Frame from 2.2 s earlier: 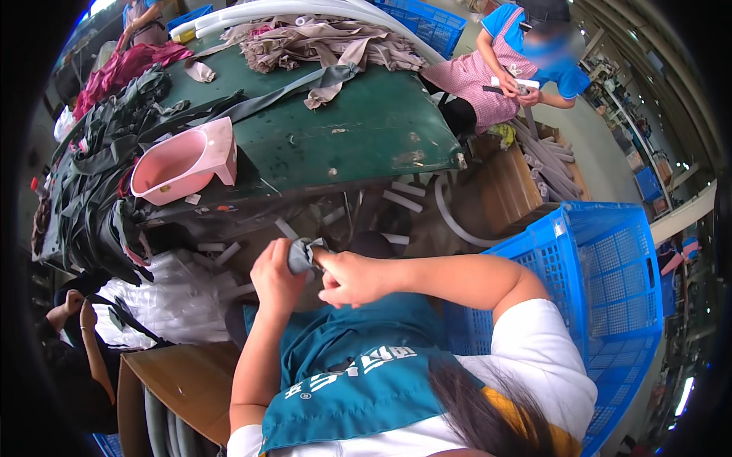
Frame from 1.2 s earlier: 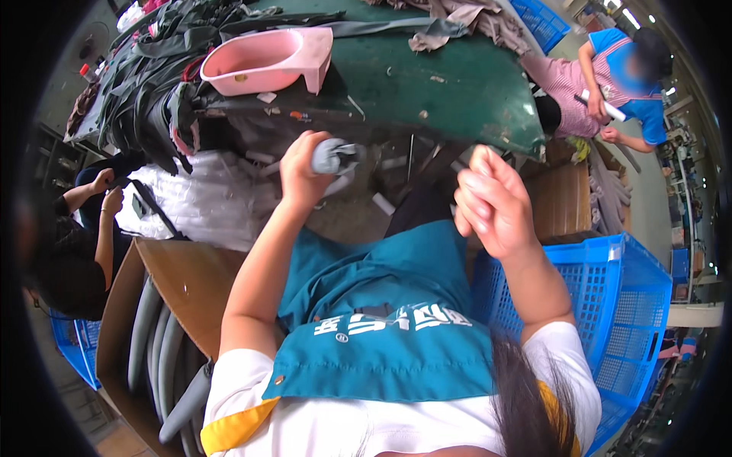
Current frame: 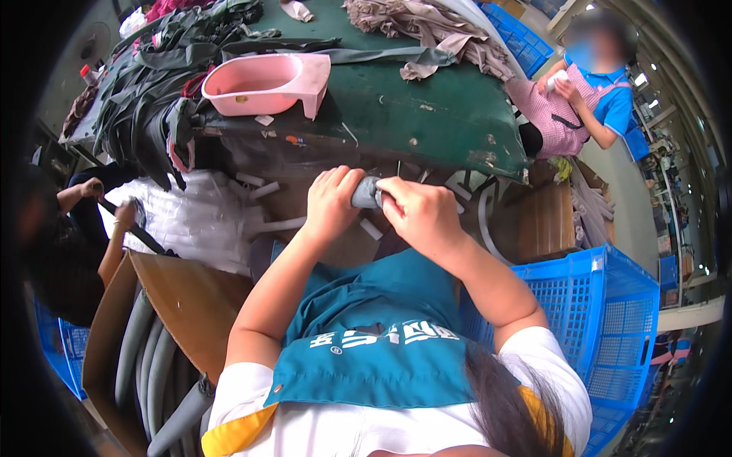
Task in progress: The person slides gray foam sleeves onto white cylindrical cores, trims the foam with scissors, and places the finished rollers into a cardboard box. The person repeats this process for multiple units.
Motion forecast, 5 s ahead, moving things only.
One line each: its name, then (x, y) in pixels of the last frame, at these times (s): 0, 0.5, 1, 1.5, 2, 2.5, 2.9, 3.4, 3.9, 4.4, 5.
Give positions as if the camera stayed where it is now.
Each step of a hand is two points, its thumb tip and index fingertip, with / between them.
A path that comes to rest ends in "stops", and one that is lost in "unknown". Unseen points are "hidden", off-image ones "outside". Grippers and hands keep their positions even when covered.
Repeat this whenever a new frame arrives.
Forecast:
gray fabric sleeve: (366, 192) (371, 200) (397, 218) (384, 224) (403, 222) (380, 224) (294, 147) (289, 178) (313, 281) (330, 278) (344, 274)
white foam tube: (280, 225) (277, 226) (302, 230) (290, 229) (302, 224) (292, 225) (327, 256) (343, 254) (389, 190) (385, 168) (396, 179)
left hand: (360, 191)/(362, 177) (359, 198)/(364, 184) (402, 219)/(395, 207) (380, 229)/(377, 213) (408, 226)/(402, 212) (378, 218)/(380, 205) (316, 160)/(328, 143) (262, 150)/(256, 136) (275, 334)/(276, 314) (288, 356)/(284, 329) (295, 361)/(298, 336)
right hand: (388, 197)/(385, 188) (393, 210)/(402, 205) (414, 223)/(421, 237) (409, 228)/(426, 237) (411, 227)/(433, 236) (389, 241)/(408, 252) (343, 234)/(334, 185) (328, 220)/(335, 195) (366, 264)/(334, 232) (380, 208)/(380, 209) (397, 211)/(392, 207)

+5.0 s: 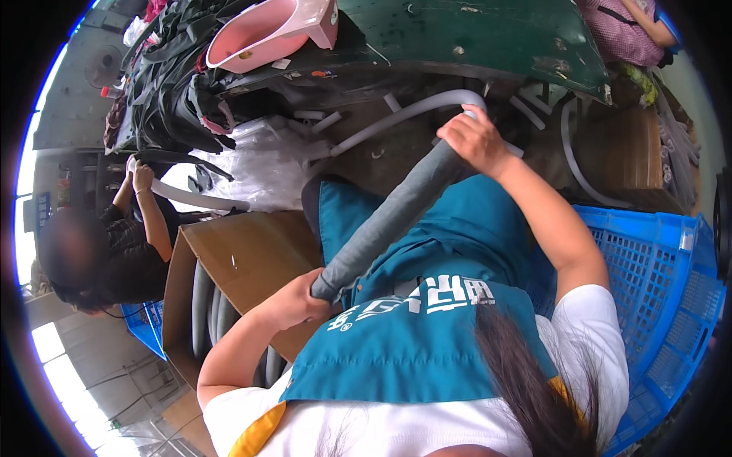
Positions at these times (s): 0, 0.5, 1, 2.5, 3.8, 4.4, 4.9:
gray fabric sleeve: (389, 217) (393, 224) (382, 219) (376, 231) (338, 286) (347, 255) (324, 283)
white foam tube: (440, 99) (429, 104) (434, 96) (424, 114) (440, 125) (456, 115) (459, 112)
left hand: (334, 315)/(343, 285) (341, 311)/(349, 291) (329, 311)/(337, 291) (325, 336)/(336, 313) (382, 273)/(382, 261) (359, 283)/(369, 264) (356, 241)/(384, 241)
right hand: (451, 136)/(444, 132) (458, 143)/(457, 141) (425, 151)/(425, 148) (438, 157)/(425, 140) (382, 199)/(378, 196) (386, 182)/(390, 179) (396, 181)/(393, 173)

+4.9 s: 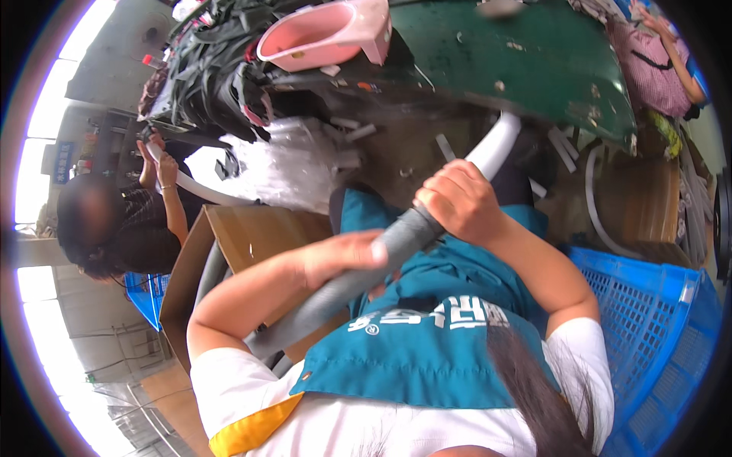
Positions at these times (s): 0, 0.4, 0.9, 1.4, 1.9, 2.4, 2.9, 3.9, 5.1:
gray fabric sleeve: (343, 286) (346, 292) (348, 311) (246, 238) hidden (126, 108) (468, 210) (458, 240) (354, 202)
white foam tube: (494, 146) (488, 157) (473, 165) (489, 131) (431, 288) (493, 278) (479, 215) stops
left hand: (385, 251)/(406, 256) (372, 183)/(431, 265) (410, 280)/(445, 285) (374, 168)/(354, 157) (506, 83)/(512, 72) unknown
right hand: (426, 201)/(426, 194) (432, 199)/(431, 194) (406, 229)/(405, 226) (395, 154)/(399, 150) (615, 219)/(511, 215) (639, 253)/(558, 338) (459, 201)/(470, 166) (533, 213)/(527, 200) (439, 245)/(461, 241)

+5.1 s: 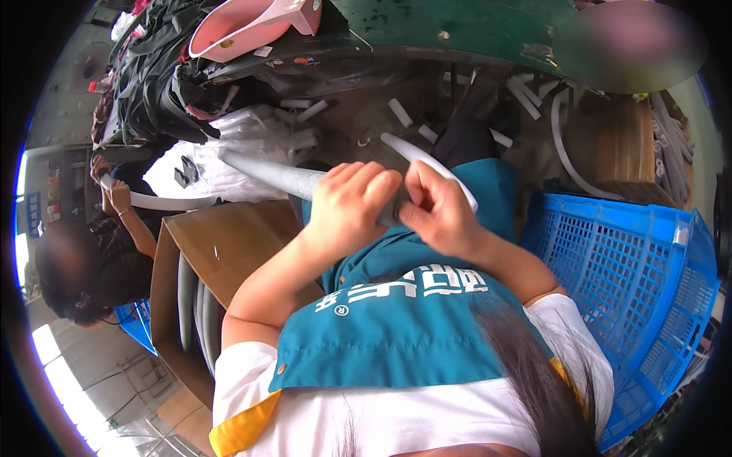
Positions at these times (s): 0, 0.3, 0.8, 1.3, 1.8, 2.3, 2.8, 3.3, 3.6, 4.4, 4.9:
gray fabric sleeve: (297, 183) (303, 183) (308, 181) (146, 371) hidden hidden hidden hidden hidden hidden hidden
white foam tube: (429, 163) (429, 163) (429, 163) (429, 163) (434, 151) (468, 70) (470, 56) (463, 66) (456, 72) (458, 68) (460, 66)
left hand: (391, 209)/(394, 193) (399, 212)/(400, 196) (400, 215)/(403, 203) (193, 284)/(156, 277) (243, 214)/(235, 175) outside outside unknown
right hand: (396, 212)/(420, 204) (399, 208)/(414, 204) (408, 220)/(418, 207) (467, 126)/(452, 111) (437, 162)/(440, 131) (463, 27)/(469, 16) (449, 36)/(464, 24) (462, 29)/(468, 19) (467, 23)/(472, 18) (464, 24)/(471, 14) (454, 21)/(463, 8)

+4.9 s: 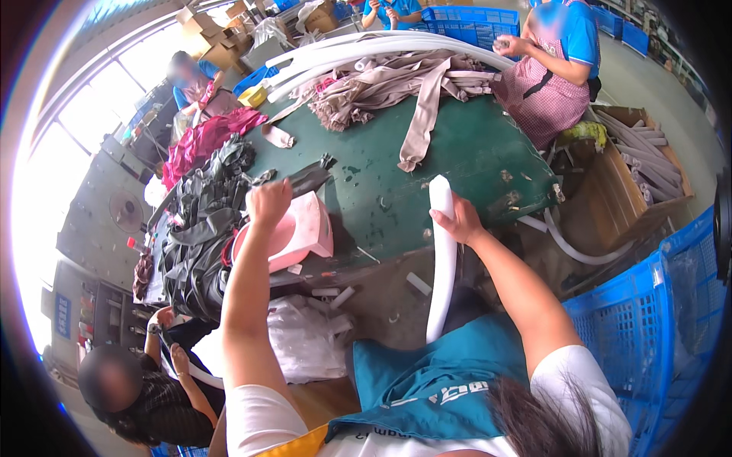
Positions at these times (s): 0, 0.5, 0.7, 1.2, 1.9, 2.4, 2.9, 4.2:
white foam tube: (445, 257) (421, 337) (442, 384) (419, 396) stops
gray fabric sleeve: (265, 179) (365, 222) (372, 275) (371, 278) (378, 276) (375, 274) (372, 277) (376, 288)
left hand: (289, 179)/(280, 193) (369, 248)/(352, 211) (414, 328)/(407, 315) (410, 343)/(393, 332) (414, 354)/(412, 347) (419, 350)/(405, 350) (421, 351)/(409, 354) (406, 355)/(394, 361)
right hand: (433, 212)/(437, 193) (460, 269)/(419, 274) (453, 313)/(438, 333) (431, 334)/(429, 335) (421, 350)/(422, 346) (422, 354)/(430, 350) (428, 344)/(429, 338) (415, 353)/(419, 349)

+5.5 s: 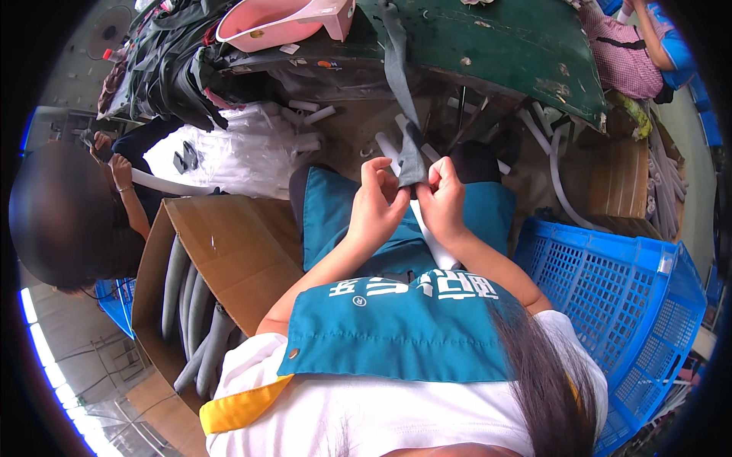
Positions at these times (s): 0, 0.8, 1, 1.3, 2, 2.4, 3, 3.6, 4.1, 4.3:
white foam tube: (421, 217) (421, 217) (421, 217) (421, 217) (421, 217) (438, 187) (226, 230) (288, 211) (357, 195) (363, 196)
gray fabric sleeve: (400, 91) (391, 96) (406, 99) (399, 99) (404, 175) (364, 168) (325, 142) (349, 143) (346, 161) (364, 130)
left hand: (403, 191)/(390, 165) (393, 188)/(385, 181) (388, 184)/(380, 175) (395, 189)/(390, 163) (391, 206)/(394, 183) (378, 180)/(376, 155) (330, 145)/(317, 117) (339, 137)/(343, 100) (337, 163)/(353, 126) (355, 161)/(365, 138)
right hand: (417, 180)/(428, 182) (409, 184)/(414, 175) (404, 193)/(410, 188) (411, 187)/(415, 176) (459, 189)/(450, 188) (462, 221)/(461, 172) (388, 176)/(362, 134) (404, 129)/(379, 123) (388, 149)/(380, 137) (373, 163)/(378, 145)

